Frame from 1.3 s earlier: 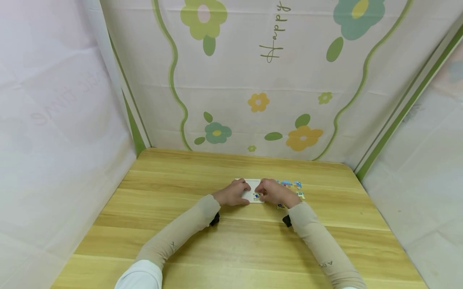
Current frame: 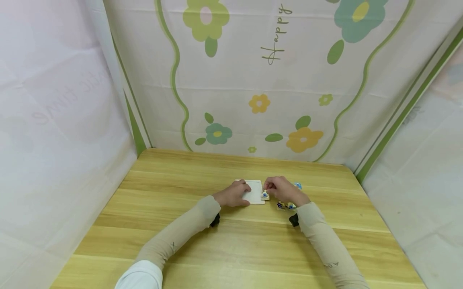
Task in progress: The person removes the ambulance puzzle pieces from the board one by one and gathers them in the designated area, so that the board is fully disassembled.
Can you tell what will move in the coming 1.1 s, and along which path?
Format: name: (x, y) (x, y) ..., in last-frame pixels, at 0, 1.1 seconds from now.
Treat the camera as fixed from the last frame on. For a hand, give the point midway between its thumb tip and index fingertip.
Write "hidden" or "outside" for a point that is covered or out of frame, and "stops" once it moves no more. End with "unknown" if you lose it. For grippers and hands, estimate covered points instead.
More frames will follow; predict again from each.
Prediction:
white and blue puzzle piece: (265, 196) (304, 200)
right hand: (266, 192) (307, 197)

